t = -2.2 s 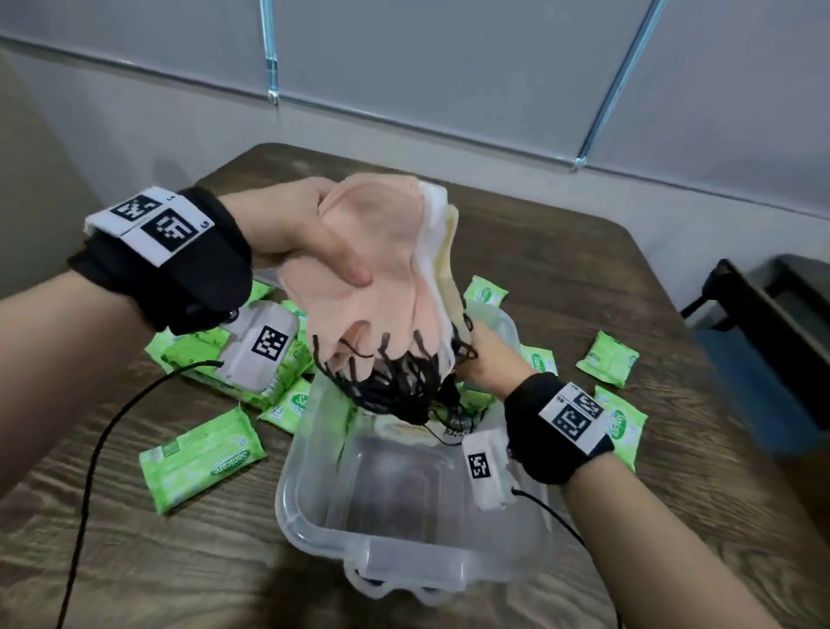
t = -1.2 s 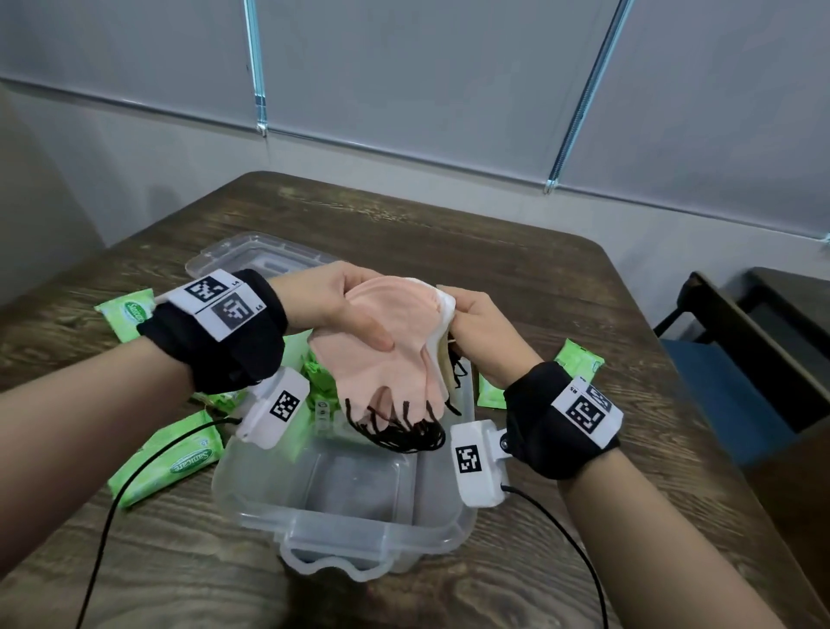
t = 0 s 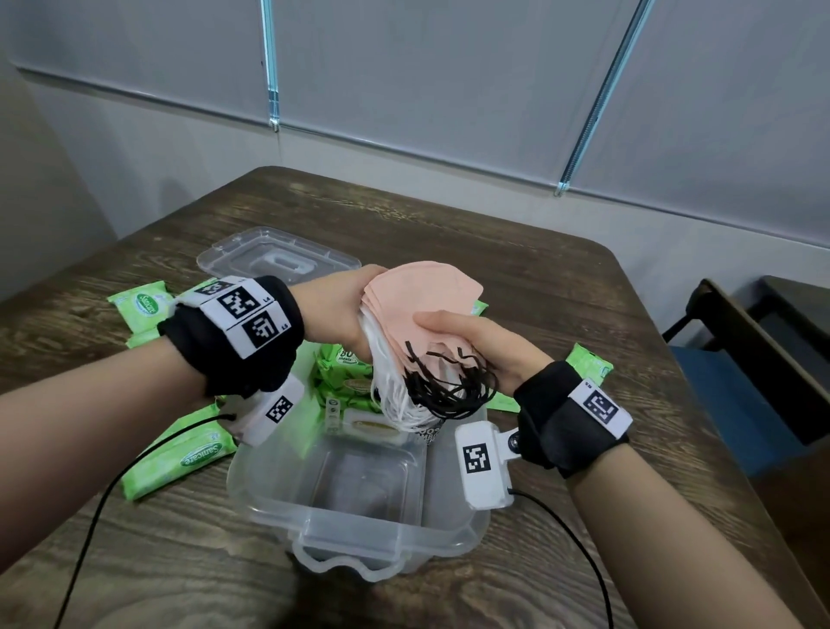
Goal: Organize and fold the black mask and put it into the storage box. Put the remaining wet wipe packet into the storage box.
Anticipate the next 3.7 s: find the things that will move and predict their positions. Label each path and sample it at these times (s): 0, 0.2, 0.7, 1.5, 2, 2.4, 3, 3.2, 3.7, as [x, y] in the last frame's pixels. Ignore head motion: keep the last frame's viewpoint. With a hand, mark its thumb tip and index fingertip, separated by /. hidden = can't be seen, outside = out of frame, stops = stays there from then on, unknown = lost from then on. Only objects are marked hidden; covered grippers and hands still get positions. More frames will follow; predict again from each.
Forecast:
stack of pink and white masks: [421, 331] [427, 321] [419, 330] [405, 303] [394, 348] [380, 341] [398, 333] [400, 370] [410, 412]
left hand: [385, 366]/[406, 292] [397, 357]/[405, 280] [427, 310]/[424, 268] [404, 320]/[405, 288] [389, 355]/[385, 328] [402, 326]/[409, 332] [390, 332]/[402, 318] [391, 361]/[401, 352] [396, 397]/[416, 398]
right hand: [412, 318]/[402, 322] [414, 318]/[411, 309] [418, 333]/[421, 281] [442, 305]/[430, 297] [454, 337]/[465, 317] [368, 413]/[385, 285] [460, 338]/[474, 304] [477, 362]/[484, 355] [456, 385]/[445, 386]

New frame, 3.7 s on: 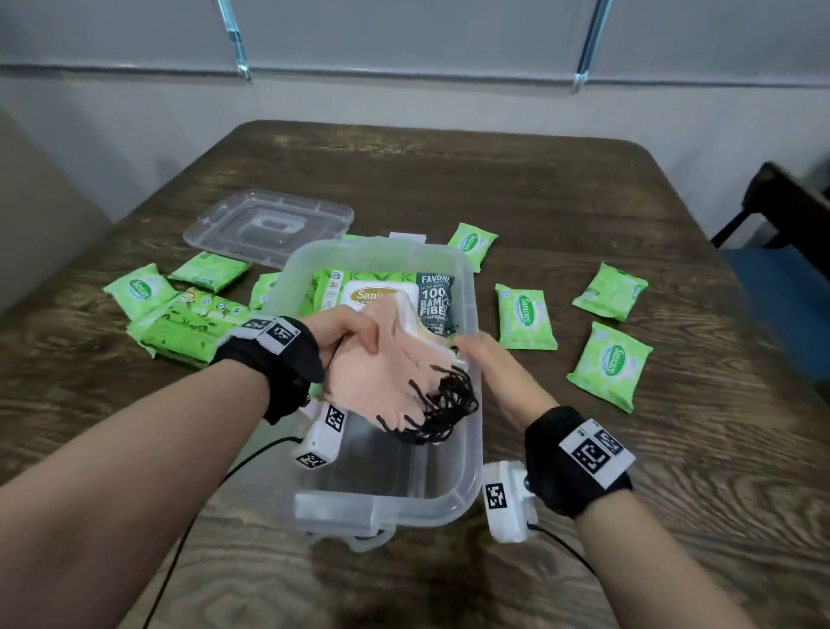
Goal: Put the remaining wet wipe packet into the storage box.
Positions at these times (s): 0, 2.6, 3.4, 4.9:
stack of pink and white masks: [392, 370] [351, 449] [361, 455] [361, 447]
left hand: [371, 356]/[400, 353] [329, 433]/[333, 420] [350, 456]/[367, 414] [338, 415]/[352, 401]

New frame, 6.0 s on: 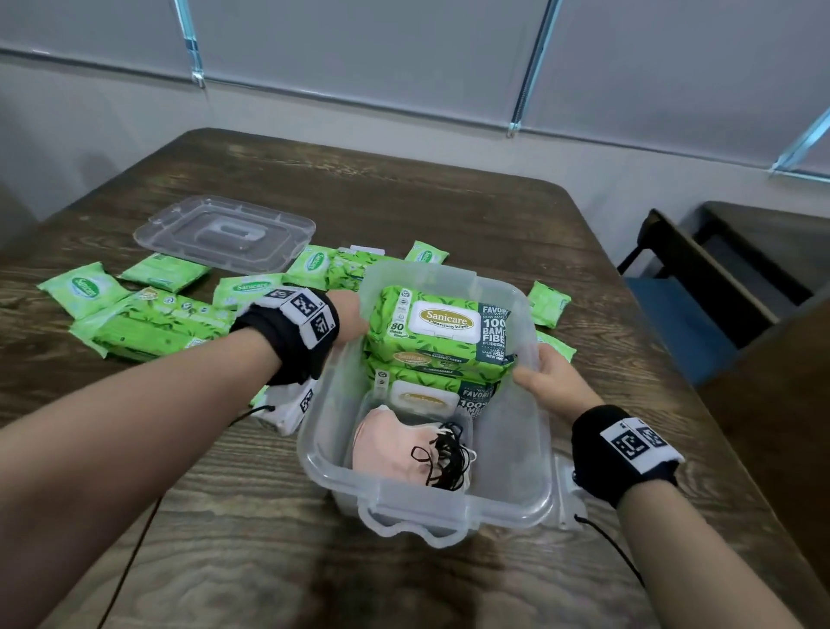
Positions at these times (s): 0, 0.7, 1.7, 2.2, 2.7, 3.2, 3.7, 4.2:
stack of pink and white masks: [406, 451] [422, 446] hidden hidden [419, 437] [458, 430] [483, 363] [507, 327]
clear plastic storage box: [434, 405] [453, 412] stops
small clear plastic tray: [412, 451] [426, 449] hidden hidden [426, 447] [468, 438] [499, 347] [514, 337]
large green wet wipe packet: [441, 329] [465, 332] [466, 340] [458, 353] [472, 288] [456, 280] [418, 251] [447, 236]
few pink masks with black loops: hidden hidden hidden hidden hidden hidden [461, 418] [472, 459]
left hand: [367, 320]/[346, 322] [407, 308]/[401, 278] [457, 343]/[447, 311] [459, 371]/[433, 339] [472, 318]/[451, 274] [465, 306]/[420, 252] [417, 292]/[415, 242] [452, 269]/[448, 221]
right hand: [509, 373]/[512, 357] [499, 404]/[508, 400] unknown

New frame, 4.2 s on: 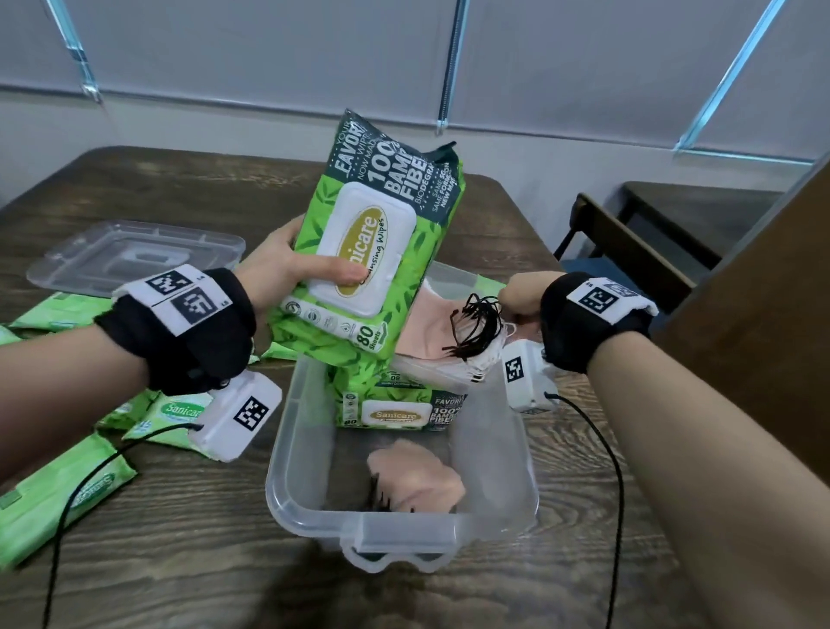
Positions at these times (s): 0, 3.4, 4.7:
stack of pink and white masks: [444, 331] [547, 448] [547, 448]
small clear plastic tray: [451, 340] [558, 455] [558, 455]
large green wet wipe packet: [367, 246] [324, 279] [409, 431]
few pink masks with black loops: [415, 477] [374, 463] [606, 354]
left hand: [367, 284]/[366, 230] [321, 311]/[331, 278] [414, 427]/[409, 400]
right hand: [501, 315]/[499, 308] [371, 458]/[371, 442] [583, 332]/[590, 329]

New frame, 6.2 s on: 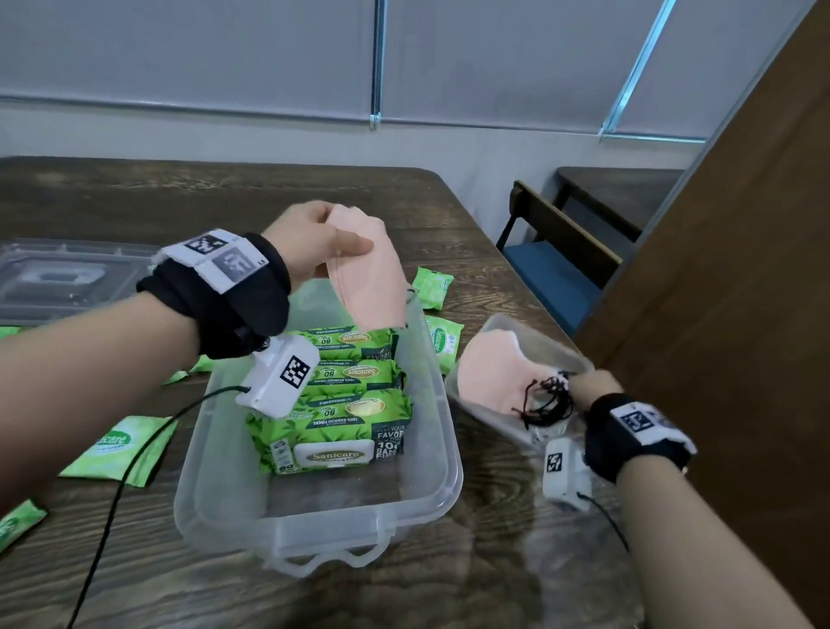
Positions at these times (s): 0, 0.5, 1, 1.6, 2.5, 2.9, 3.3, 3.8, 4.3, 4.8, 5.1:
stack of pink and white masks: [508, 376] [371, 315] [339, 356] stops
small clear plastic tray: [516, 385] [371, 315] [317, 351] stops
few pink masks with black loops: [367, 270] [250, 191] [221, 254] [311, 267] [311, 298] [305, 296] [305, 278] [311, 273] [291, 248] [351, 271] [343, 283]
left hand: [370, 246]/[361, 215] [242, 156]/[233, 132] [211, 219]/[206, 193] [303, 237]/[279, 197] [303, 244]/[290, 241] [299, 235]/[302, 221] [294, 208]/[285, 222] [312, 233]/[302, 238] [286, 207]/[287, 179] [324, 237]/[327, 216] [345, 244]/[355, 225]
right hand: [568, 382]/[578, 380] [447, 291]/[445, 296] [384, 299]/[392, 296] [315, 248]/[329, 242] [321, 258]/[302, 268] [308, 249]/[286, 255] [312, 239]/[293, 249] [303, 239]/[303, 259] [337, 356]/[335, 363] [391, 326]/[378, 311] [361, 191]/[344, 201]

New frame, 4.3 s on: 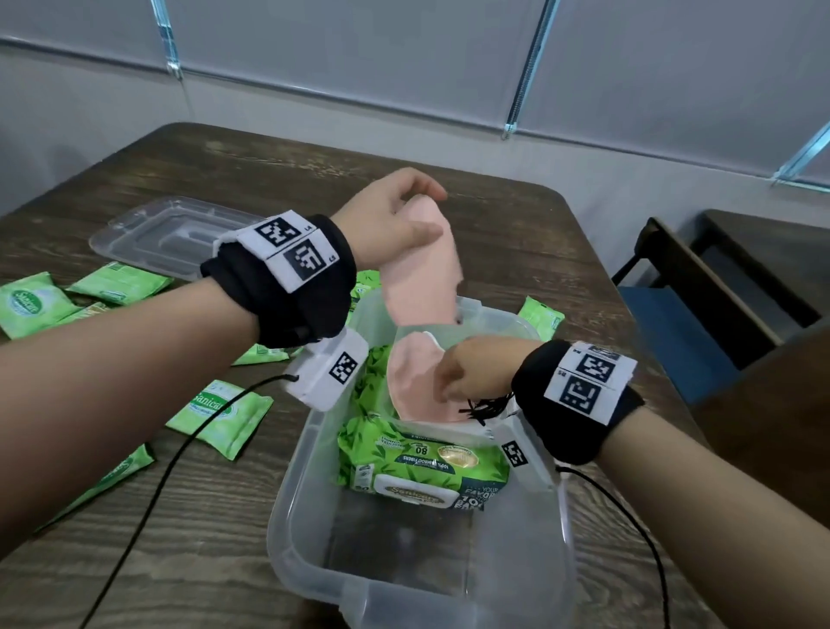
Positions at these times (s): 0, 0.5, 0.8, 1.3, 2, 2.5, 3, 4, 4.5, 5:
few pink masks with black loops: [421, 266] [478, 303] [471, 317] [434, 379] [442, 383] [451, 367] stops
large green wet wipe packet: [84, 314] [84, 314] [84, 314] [84, 314] [84, 314] [84, 314] [84, 314] [82, 349] [73, 343] outside
left hand: [438, 229]/[446, 199] [469, 268]/[481, 248] [499, 287]/[514, 267] [425, 342]/[439, 330] [441, 358]/[435, 318] unknown
right hand: [444, 393]/[439, 399] [515, 380]/[503, 359] [531, 230]/[502, 234] [471, 371]/[487, 365] [497, 357]/[519, 361] [523, 421]/[525, 419] [509, 410]/[514, 393] [494, 399]/[490, 394] [477, 385]/[494, 392] [474, 357]/[524, 338]

